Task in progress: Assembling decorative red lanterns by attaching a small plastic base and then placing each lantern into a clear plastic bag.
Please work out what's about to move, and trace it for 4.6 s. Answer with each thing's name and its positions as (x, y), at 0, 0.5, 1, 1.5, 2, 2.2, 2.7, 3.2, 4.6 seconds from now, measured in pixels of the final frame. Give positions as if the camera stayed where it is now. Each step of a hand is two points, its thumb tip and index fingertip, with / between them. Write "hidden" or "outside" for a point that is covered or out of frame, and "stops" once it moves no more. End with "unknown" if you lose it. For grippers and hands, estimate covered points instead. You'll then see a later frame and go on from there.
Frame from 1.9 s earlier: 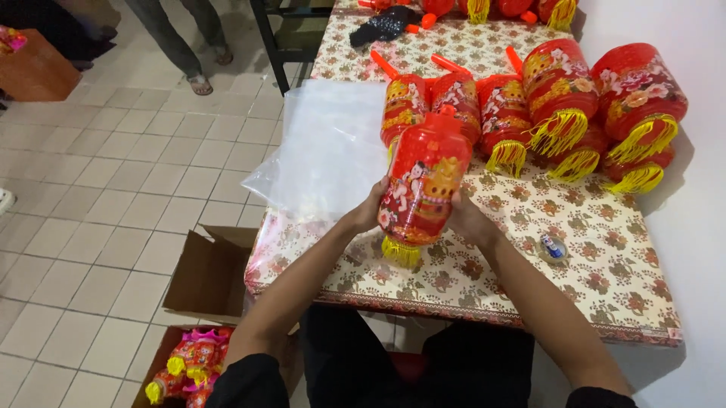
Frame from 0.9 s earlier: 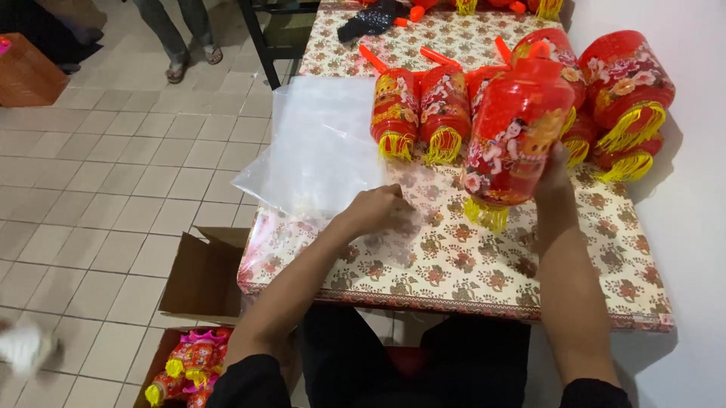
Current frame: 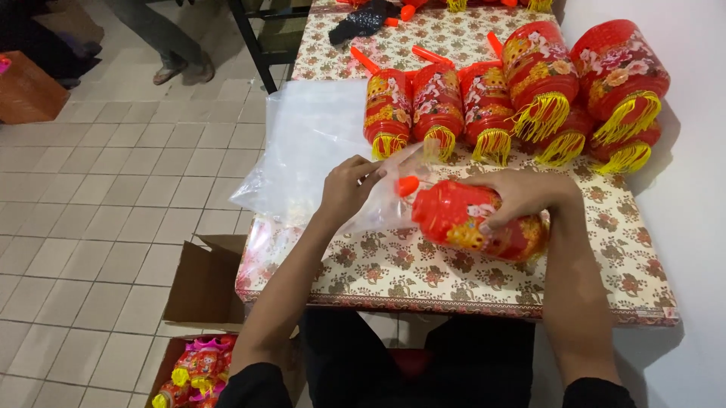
red lantern with yellow tassel: (479, 221) (443, 225) (434, 220) (421, 221) (412, 214) (394, 207) (361, 189) (353, 195) (330, 194)
clear plastic bag: (335, 193) (338, 208) (338, 206) (338, 209) (338, 206) (346, 206) (354, 198) (368, 195) (356, 173)
left hand: (383, 172)/(385, 165) (407, 196)/(410, 188) (418, 215)/(421, 187) (416, 205)/(417, 184) (391, 206)/(395, 179) (394, 196)/(401, 182) (395, 185)/(400, 172) (416, 212)/(424, 191) (244, 131)/(255, 130)
right hand: (480, 234)/(456, 189) (422, 244)/(424, 190) (433, 177)/(423, 173) (447, 165)/(440, 168) (455, 237)/(447, 189) (436, 221)/(442, 204) (411, 209)/(407, 188) (406, 226)/(402, 207) (453, 149)/(492, 117)

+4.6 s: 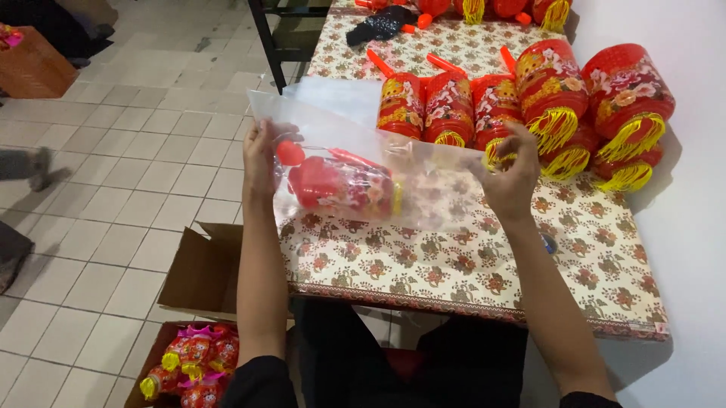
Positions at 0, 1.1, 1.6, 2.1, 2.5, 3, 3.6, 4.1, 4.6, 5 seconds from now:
red lantern with yellow tassel: (343, 188) (401, 184) (416, 192) (424, 196) (418, 198) (434, 200) (433, 203) (431, 210) stops
clear plastic bag: (369, 170) (451, 160) (456, 161) (462, 164) (452, 172) (461, 186) (453, 192) (451, 209) (459, 213) (466, 213)
left hand: (263, 120)/(273, 120) (304, 131)/(301, 142) (305, 134)/(318, 152) (324, 132)/(329, 146) (327, 137)/(335, 146) (353, 154)/(357, 155) (347, 167)/(358, 158) (337, 172)/(350, 172) (424, 223)/(431, 144) (423, 220)/(429, 189)
right hand: (466, 154)/(507, 126) (626, 58)/(605, 63) (627, 69)/(612, 91) (588, 89)/(573, 92) (595, 153)/(536, 117) (537, 172)/(535, 164) (533, 178)/(528, 168) (532, 186)/(526, 184) (533, 189)/(521, 185) (588, 180)/(588, 158)

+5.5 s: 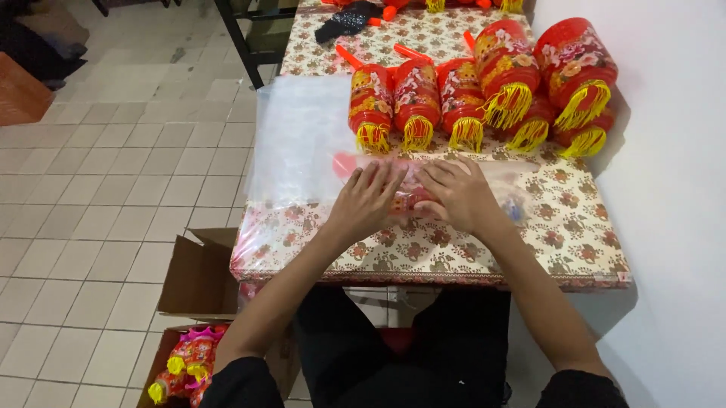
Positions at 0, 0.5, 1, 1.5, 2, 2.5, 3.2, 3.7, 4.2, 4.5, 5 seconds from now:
red lantern with yellow tassel: (411, 190) (401, 136) (415, 156) (413, 192) (412, 199) (412, 193) (386, 150) (410, 140) (397, 134) (369, 121) (414, 158)
clear plastic bag: (431, 190) (412, 108) (424, 109) (427, 135) (408, 199) (409, 195) (384, 162) (406, 151) (397, 146) (372, 129) (413, 163)
left hand: (409, 221)/(408, 168) (391, 174)/(372, 136) (402, 191)/(392, 142) (385, 209)/(401, 169) (390, 233)/(398, 186) (380, 230)/(349, 144) (352, 168)/(361, 140) (388, 140)/(377, 108) (376, 129)/(383, 121) (336, 120)/(362, 114) (397, 153)/(408, 140)
right hand: (417, 205)/(418, 175) (483, 179)/(483, 153) (423, 198)/(473, 124) (406, 182)/(379, 146) (440, 128)/(374, 144) (460, 90)/(395, 144) (439, 127)/(403, 93) (431, 147)/(423, 113) (435, 145)/(441, 107) (376, 211)/(379, 167) (438, 156)/(497, 108)

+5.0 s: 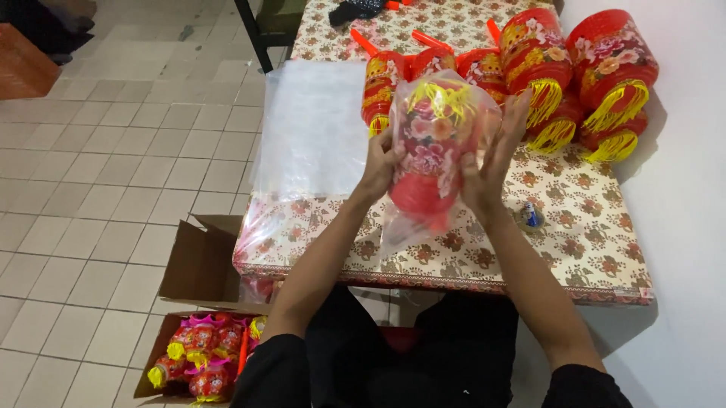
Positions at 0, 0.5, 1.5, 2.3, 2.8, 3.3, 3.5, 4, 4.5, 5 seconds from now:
red lantern with yellow tassel: (432, 153) (432, 146) (95, 254) (241, 260) (270, 244) (286, 249) (267, 244) (217, 248) hidden hidden
clear plastic bag: (431, 159) (431, 155) (96, 263) (240, 263) (269, 248) (285, 252) (267, 247) (216, 249) hidden hidden
left hand: (415, 147)/(426, 133) (411, 137)/(396, 106) (42, 262)/(19, 236) (238, 258)/(221, 241) (264, 241)/(258, 229) (278, 257)/(268, 240) (260, 249)/(249, 239) (118, 256)/(154, 227) (234, 137)/(255, 119) (469, 104)/(468, 76)
right hand: (460, 152)/(529, 102) (450, 155)/(470, 106) (142, 234)/(158, 198) (243, 245)/(262, 240) (262, 238)/(279, 230) (280, 259)/(293, 245) (249, 248)/(266, 236) (118, 215)/(143, 195) (233, 112)/(255, 85) (480, 77)/(491, 62)

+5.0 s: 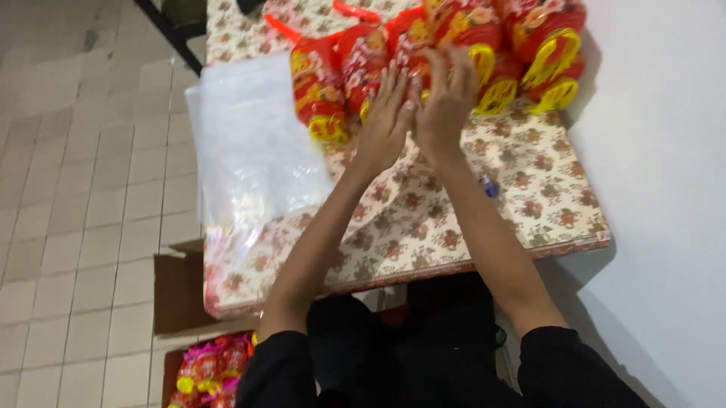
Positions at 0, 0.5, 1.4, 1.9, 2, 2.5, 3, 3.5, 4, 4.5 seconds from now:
red lantern with yellow tassel: (465, 23) (457, 10) (492, 65) (465, 127) (462, 126) (451, 124) (448, 118) stops
orange plastic lantern handle: hidden hidden hidden (327, 171) (331, 174) (355, 194) (368, 199) stops
left hand: (411, 102)/(404, 68) (413, 77)/(419, 58) (345, 99)/(347, 87) (329, 185)/(333, 154) (333, 185)/(333, 160) (363, 203)/(358, 189) (372, 207)/(371, 193) (368, 205)/(365, 197) (370, 205)/(366, 191) (371, 207)/(370, 188)
right hand: (416, 69)/(424, 50) (435, 46)/outside (546, 68)/(528, 26) (504, 89)/(494, 89) (503, 87)/(491, 88) (498, 89)/(490, 83) (378, 200)/(379, 186) (382, 206)/(379, 186) (376, 202)/(378, 185) (380, 199)/(379, 184)

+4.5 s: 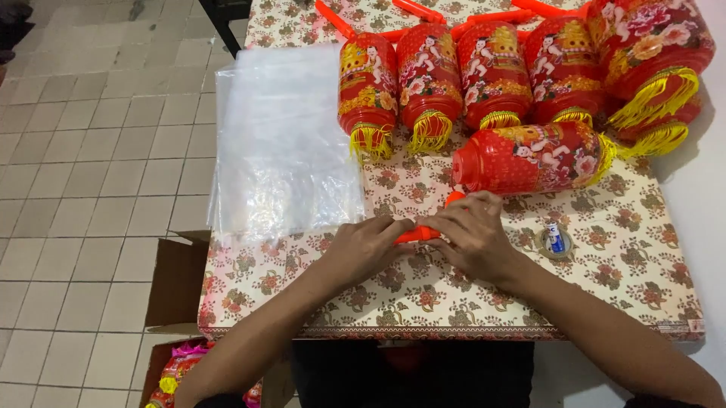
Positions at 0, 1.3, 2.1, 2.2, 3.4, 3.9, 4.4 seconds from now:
blue and white battery: (555, 238) (555, 238) (555, 238) (555, 238) (550, 232) (463, 223) (412, 233)
right hand: (423, 241)/(425, 223) (420, 239)/(423, 230) (425, 238)/(432, 239) (425, 237)/(432, 238) (545, 246)/(545, 236) (463, 234)/(464, 224) (413, 239)/(413, 234)

